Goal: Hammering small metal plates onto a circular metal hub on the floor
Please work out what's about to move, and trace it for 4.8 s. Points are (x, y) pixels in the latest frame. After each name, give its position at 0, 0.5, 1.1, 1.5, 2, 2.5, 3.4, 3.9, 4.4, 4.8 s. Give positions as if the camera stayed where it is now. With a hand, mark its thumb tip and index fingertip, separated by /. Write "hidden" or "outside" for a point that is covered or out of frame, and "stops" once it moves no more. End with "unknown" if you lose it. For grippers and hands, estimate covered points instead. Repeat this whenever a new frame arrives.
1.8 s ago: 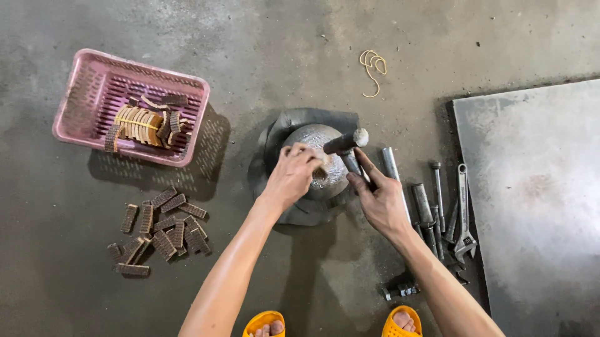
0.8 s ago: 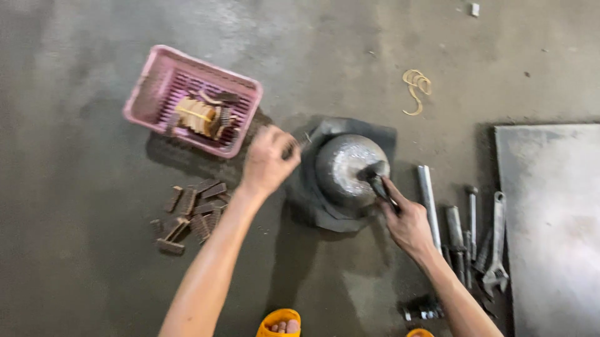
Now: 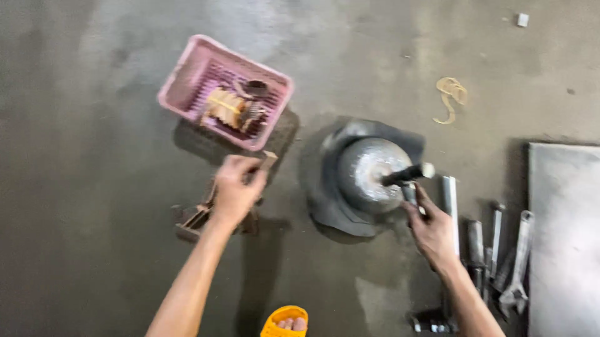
steel hammer: (410, 191) (428, 194) (425, 193) (426, 191) (435, 193) (421, 199) (407, 195) (399, 190) (422, 199) (419, 195)
small brown ridged metal plate: (263, 164) (385, 185) (386, 180) (386, 179) (393, 195) (382, 181) (287, 123) hidden hidden hidden
small brown ridged metal plate: hidden hidden hidden hidden hidden hidden hidden (191, 202) (355, 186) (384, 184)
left hand: (263, 175)/(259, 166) (379, 190)/(379, 183) (380, 179)/(376, 178) (381, 184)/(376, 180) (383, 192)/(399, 187) (380, 187)/(379, 180) (288, 137)/(278, 124) (206, 201)/(193, 196) (352, 193)/(351, 184) (382, 189)/(379, 179)
right hand: (406, 206)/(413, 193) (422, 212)/(434, 188) (415, 204)/(426, 179) (421, 205)/(430, 179) (429, 210)/(441, 186) (416, 210)/(424, 184) (407, 215)/(412, 191) (400, 207)/(407, 182) (419, 212)/(427, 193) (418, 213)/(427, 191)

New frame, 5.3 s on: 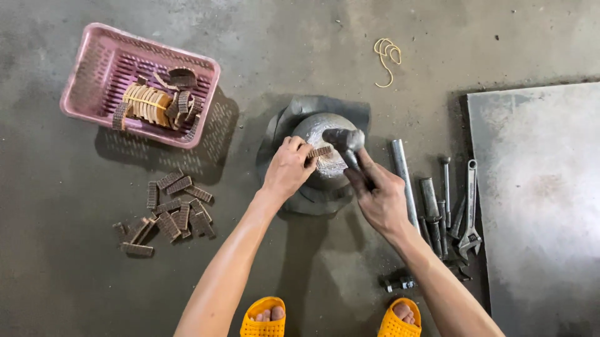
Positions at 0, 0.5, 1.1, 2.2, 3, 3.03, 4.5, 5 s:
steel hammer: (352, 159) (344, 169) (352, 166) (356, 166) (328, 157) (330, 157) (344, 164) (346, 157)
small brown ridged metal plate: (319, 152) (316, 158) (319, 158) (271, 132) hidden hidden hidden hidden
small brown ridged metal plate: (153, 195) (153, 195) (153, 195) (153, 195) (119, 199) (119, 194) (318, 152) (320, 155)
left hand: (316, 159)/(310, 152) (312, 162)/(309, 158) (314, 166)/(313, 154) (263, 140)/(259, 134) (119, 205)/(113, 201) (120, 203)/(114, 200) (314, 158)/(311, 151) (315, 166)/(309, 156)
right hand: (345, 175)/(353, 148) (345, 180)/(343, 157) (353, 182)/(359, 158) (350, 181)/(354, 157) (327, 174)/(333, 148) (328, 173)/(335, 149) (348, 176)/(350, 154) (350, 175)/(349, 151)

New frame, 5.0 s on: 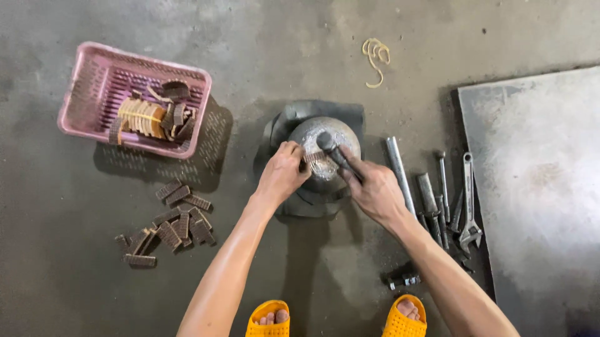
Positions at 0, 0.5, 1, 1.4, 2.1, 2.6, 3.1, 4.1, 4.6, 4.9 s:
steel hammer: (338, 159) (358, 161) (341, 168) (337, 165) (335, 159) (333, 157) (335, 158) (344, 164) (341, 164) (349, 166)
small brown ridged metal plate: (314, 157) (323, 157) (315, 158) (311, 157) (219, 138) hidden hidden hidden hidden hidden
small brown ridged metal plate: (169, 190) (169, 190) (169, 190) (169, 190) (169, 190) (169, 190) (150, 182) (313, 155) (315, 158) (320, 155)
left hand: (310, 169)/(303, 159) (315, 164)/(315, 158) (311, 162)/(307, 156) (307, 160)/(303, 158) (208, 144)/(212, 137) (93, 205)/(80, 199) (143, 194)/(141, 184) (316, 161)/(312, 153) (317, 155)/(312, 152) (317, 160)/(308, 155)
right hand: (343, 176)/(340, 153) (357, 178)/(362, 153) (345, 179)/(346, 156) (341, 178)/(340, 159) (337, 176)/(342, 153) (334, 174)/(337, 146) (337, 175)/(340, 150) (344, 174)/(344, 159) (347, 178)/(344, 153) (350, 178)/(351, 153)

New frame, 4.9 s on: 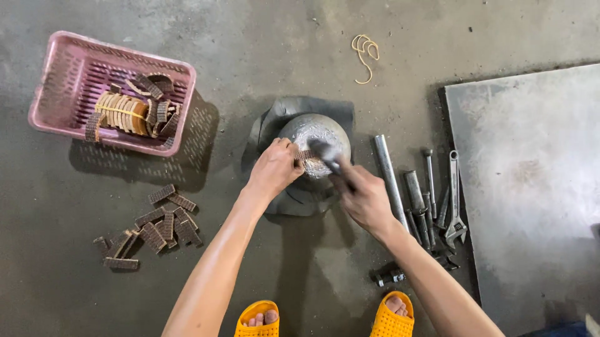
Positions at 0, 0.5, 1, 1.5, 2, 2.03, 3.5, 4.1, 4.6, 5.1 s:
steel hammer: (334, 167) (344, 158) (326, 165) (325, 158) (317, 161) (314, 161) (339, 158) (339, 151) (351, 149) (346, 151)
small brown ridged metal plate: (127, 244) (127, 244) (127, 244) (127, 244) (127, 244) (127, 244) (307, 146) (310, 150) (319, 161) (312, 147)
left hand: (302, 160)/(293, 154) (294, 165)/(302, 155) (303, 160)/(298, 154) (297, 153)/(290, 151) (44, 161)/(15, 148) (40, 179)/(17, 170) (308, 147)/(301, 141) (305, 155)/(300, 149) (311, 162)/(324, 151) (308, 153)/(305, 144)
right hand: (334, 179)/(335, 154) (341, 174)/(347, 147) (332, 178)/(332, 157) (330, 177)/(326, 149) (321, 181)/(323, 153) (319, 180)/(321, 152) (335, 169)/(339, 148) (339, 166)/(342, 138) (348, 167)/(355, 139) (342, 166)/(350, 138)

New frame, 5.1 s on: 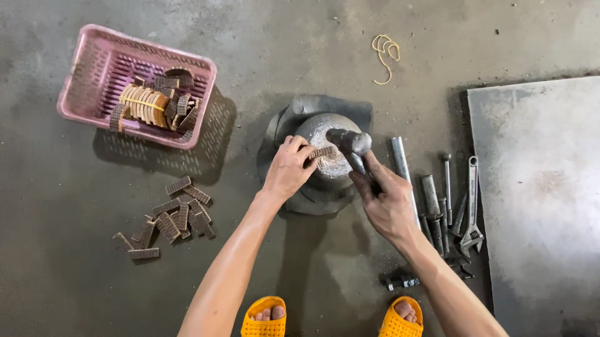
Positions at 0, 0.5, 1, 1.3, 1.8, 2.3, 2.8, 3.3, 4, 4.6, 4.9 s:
steel hammer: (355, 161) (348, 163) (340, 170) (336, 159) (347, 158) (361, 163) (345, 165) (348, 157) (365, 160) (350, 156) (350, 161)
small brown ridged metal plate: (321, 153) (317, 152) (206, 107) hidden hidden hidden hidden hidden hidden hidden hidden
small brown ridged metal plate: (147, 234) (147, 234) (147, 234) (147, 234) (128, 216) (318, 150) (317, 154) (320, 154) (331, 164) (321, 153) (321, 151)
left hand: (317, 160)/(314, 151) (314, 158)/(309, 152) (205, 131)/(178, 112) (70, 207)/(53, 200) (134, 222)/(131, 215) (318, 154)/(315, 147) (319, 152)/(314, 146) (318, 162)/(313, 156) (321, 164)/(330, 159) (323, 157)/(316, 154) (319, 143)/(314, 151)
right hand: (351, 176)/(360, 148) (347, 177)/(351, 150) (348, 188)/(348, 162) (337, 176)/(341, 151) (346, 176)/(354, 152) (360, 179)/(367, 157) (348, 179)/(351, 156) (354, 176)/(352, 150) (361, 174)/(367, 149) (355, 175)/(354, 149) (355, 174)/(357, 148)

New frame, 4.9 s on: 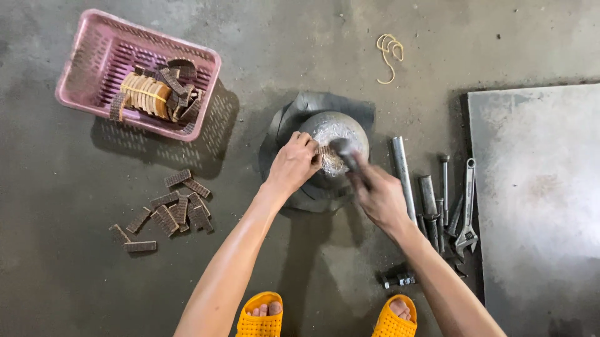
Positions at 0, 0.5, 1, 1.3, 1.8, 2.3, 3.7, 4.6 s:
steel hammer: (351, 162) (345, 165) (333, 161) (342, 163) (367, 159) (349, 167) (361, 162) (354, 160)
small brown ridged metal plate: (321, 150) (190, 96) hidden hidden hidden hidden hidden hidden
small brown ridged metal plate: (119, 234) (98, 231) (75, 228) (172, 196) (320, 148) (319, 157) (325, 151) (321, 149)
left hand: (320, 142)/(314, 149) (200, 114)/(164, 81) (80, 228)/(62, 226) (101, 212)/(101, 206) (312, 151)/(309, 142) (326, 158)/(321, 152) (321, 162)/(320, 147) (319, 157)/(313, 147)
right hand: (355, 175)/(358, 149) (349, 185)/(352, 160) (338, 178)/(341, 154) (344, 182)/(347, 156) (367, 174)/(373, 152) (352, 179)/(356, 157) (362, 177)/(366, 152) (359, 178)/(359, 150)

